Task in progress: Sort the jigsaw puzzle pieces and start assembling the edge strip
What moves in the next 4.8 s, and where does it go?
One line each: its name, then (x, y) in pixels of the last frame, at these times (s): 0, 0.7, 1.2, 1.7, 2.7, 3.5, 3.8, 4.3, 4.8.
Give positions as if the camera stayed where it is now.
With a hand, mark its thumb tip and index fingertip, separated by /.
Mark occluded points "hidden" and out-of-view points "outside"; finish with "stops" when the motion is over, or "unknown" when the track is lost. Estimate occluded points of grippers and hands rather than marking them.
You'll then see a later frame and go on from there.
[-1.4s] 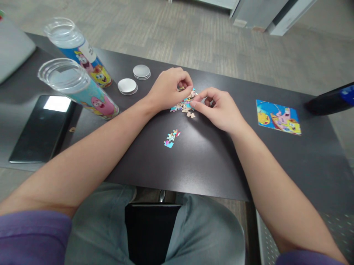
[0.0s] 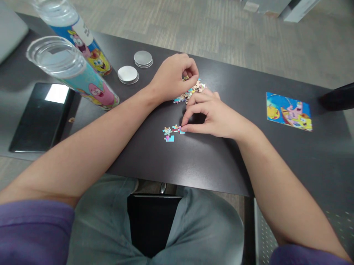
blue and pink edge puzzle piece: (183, 131) (183, 133) (184, 129) (188, 125) (175, 137) (171, 146) stops
red-striped puzzle piece: (176, 129) (176, 129) (177, 128) (178, 122) (171, 129) (170, 133) stops
cream multicolored puzzle piece: hidden hidden hidden hidden hidden (194, 110) (189, 116) (178, 133) (178, 139)
left hand: (200, 82)/(193, 81) (195, 83)/(192, 83) (194, 82)/(191, 82) (194, 81)/(191, 83) (190, 79)/(194, 82) (193, 79)/(191, 82) (194, 79)/(192, 82) (190, 76)/(191, 79) (190, 76)/(192, 80)
right hand: (178, 131)/(182, 129) (181, 137)/(184, 131) (179, 134)/(186, 129) (184, 127)/(186, 122) (174, 137)/(174, 134) (195, 113)/(194, 111) (189, 122)/(193, 118) (178, 130)/(192, 126) (191, 105)/(192, 102)

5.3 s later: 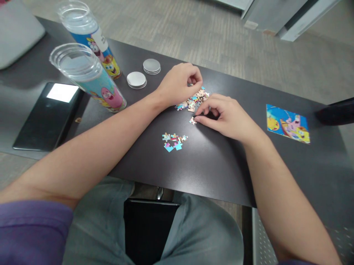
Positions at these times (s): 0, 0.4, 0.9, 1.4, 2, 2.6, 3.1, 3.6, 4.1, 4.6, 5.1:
pale pink patterned puzzle piece: (193, 121) (182, 142) stops
yellow-green puzzle piece: hidden hidden (189, 104) (188, 114) (175, 135) stops
turquoise puzzle piece: hidden hidden hidden hidden hidden (189, 117) (189, 127) (191, 129) (185, 135) stops
right hand: (194, 120)/(198, 118) (183, 132)/(191, 127) (191, 109)/(194, 107) (188, 113)/(190, 114) (179, 125)/(186, 118) (190, 118)/(191, 118) (190, 129)/(190, 128) (195, 130)/(193, 128) (187, 127)/(192, 116) (202, 107)/(205, 105) (201, 112)/(205, 106)

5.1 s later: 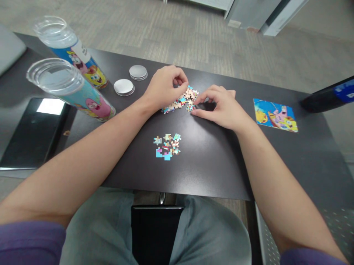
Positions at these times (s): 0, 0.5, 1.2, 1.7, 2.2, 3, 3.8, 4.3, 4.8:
green and yellow puzzle piece: (190, 108) (188, 111) (187, 112) (187, 112) (187, 112) (187, 112) (198, 110) (210, 118) (210, 118)
pink and blue puzzle piece: hidden hidden (193, 109) (213, 103) (215, 112) (223, 118) stops
teal patterned puzzle piece: hidden hidden hidden (193, 110) (193, 110) (205, 107) (213, 111) (218, 113) (218, 113)
left hand: (183, 88)/(183, 88) (184, 86)/(184, 87) (186, 87)/(183, 87) (190, 88)/(183, 88) (190, 87)/(183, 88) (189, 87)/(184, 87) (184, 88)/(183, 88) (189, 95)/(191, 93) (188, 96)/(191, 93)
right hand: (191, 112)/(194, 106) (191, 112)/(194, 110) (191, 115)/(194, 110) (207, 103)/(214, 97) (206, 109)/(214, 102) (206, 108)/(204, 107) (197, 114)/(195, 107) (201, 111)/(207, 108) (197, 101)/(196, 97)

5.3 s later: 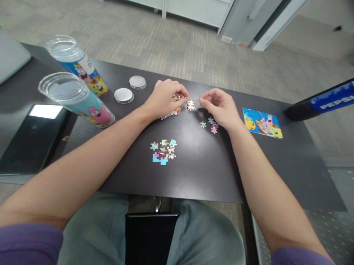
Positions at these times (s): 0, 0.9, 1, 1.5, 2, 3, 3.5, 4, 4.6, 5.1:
white and pink puzzle piece: (198, 99) (196, 114) (190, 122) (173, 141) (173, 138) (173, 143) stops
magenta puzzle piece: hidden (188, 92) (188, 93) (188, 96) (187, 95) (193, 105) (206, 112) (207, 116) (206, 114) hidden
left hand: (185, 100)/(187, 100) (187, 94)/(186, 95) (188, 95)/(187, 94) (189, 95)/(187, 94) (186, 94)/(187, 93) (192, 104)/(189, 99) (188, 107)/(190, 103) (190, 108)/(190, 106) (189, 106)/(186, 104) (187, 101)/(183, 102)
right hand: (194, 103)/(201, 100) (188, 113)/(194, 108) (182, 123)/(188, 115) (168, 144)/(175, 141) (171, 141)/(174, 141) (191, 104)/(196, 108) (205, 111)/(209, 115) (203, 112)/(209, 112) (201, 114)/(207, 111) (193, 113)/(190, 109)

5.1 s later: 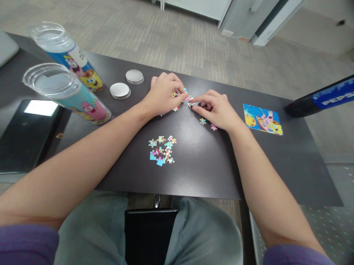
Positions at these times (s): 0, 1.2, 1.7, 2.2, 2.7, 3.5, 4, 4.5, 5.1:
white and red puzzle piece: (188, 102) (179, 119) (176, 131) (172, 135) stops
pink puzzle piece: hidden hidden hidden (189, 116) (189, 116) (197, 117) (201, 117) hidden hidden
cream and peach puzzle piece: hidden hidden hidden (196, 102) (195, 105) (176, 130) stops
light blue puzzle piece: hidden hidden hidden hidden hidden hidden hidden (176, 107) (173, 115)
left hand: (186, 97)/(182, 98) (188, 95)/(184, 98) (186, 96)/(182, 98) (186, 95)/(182, 96) (186, 93)/(182, 96) (187, 93)/(182, 95) (185, 92)/(180, 94) (182, 82)/(179, 89) (183, 80)/(179, 89)
right hand: (193, 109)/(189, 105) (186, 121)/(179, 121) (181, 132)/(180, 131) (199, 104)/(196, 103) (197, 107)/(195, 105) (182, 127)/(180, 125) (201, 114)/(201, 106) (177, 111)/(178, 106) (176, 116)/(176, 117)

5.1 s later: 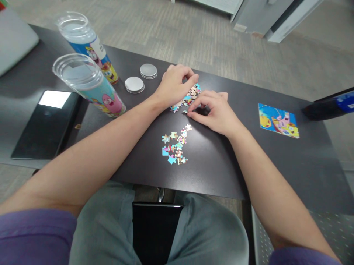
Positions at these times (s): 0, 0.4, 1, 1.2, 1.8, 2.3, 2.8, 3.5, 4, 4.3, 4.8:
cream and peach puzzle piece: (189, 127) (189, 127) (193, 140) stops
light blue puzzle piece: (185, 112) (182, 118) (183, 133) stops
blue patterned puzzle piece: hidden hidden hidden (174, 109) (178, 117) (192, 123) hidden hidden hidden hidden hidden
pink and white patterned puzzle piece: hidden hidden hidden hidden (176, 106) (176, 106) (176, 106) (186, 115) (206, 107) hidden hidden
left hand: (198, 76)/(193, 85) (198, 75)/(193, 84) (198, 74)/(193, 85) (196, 68)/(194, 85) (192, 40)/(192, 79) (196, 34)/(192, 78) (187, 32)/(193, 77) (189, 36)/(195, 76) (184, 32)/(193, 78) (178, 37)/(193, 78) (178, 46)/(194, 77)
right hand: (188, 113)/(188, 114) (184, 118)/(187, 118) (185, 135)/(190, 125) (188, 118)/(188, 110) (180, 125)/(178, 117) (187, 119)/(189, 106) (208, 107)/(213, 96) (187, 121)/(183, 118) (202, 107)/(205, 108) (184, 107)/(182, 106) (180, 112)/(179, 109)

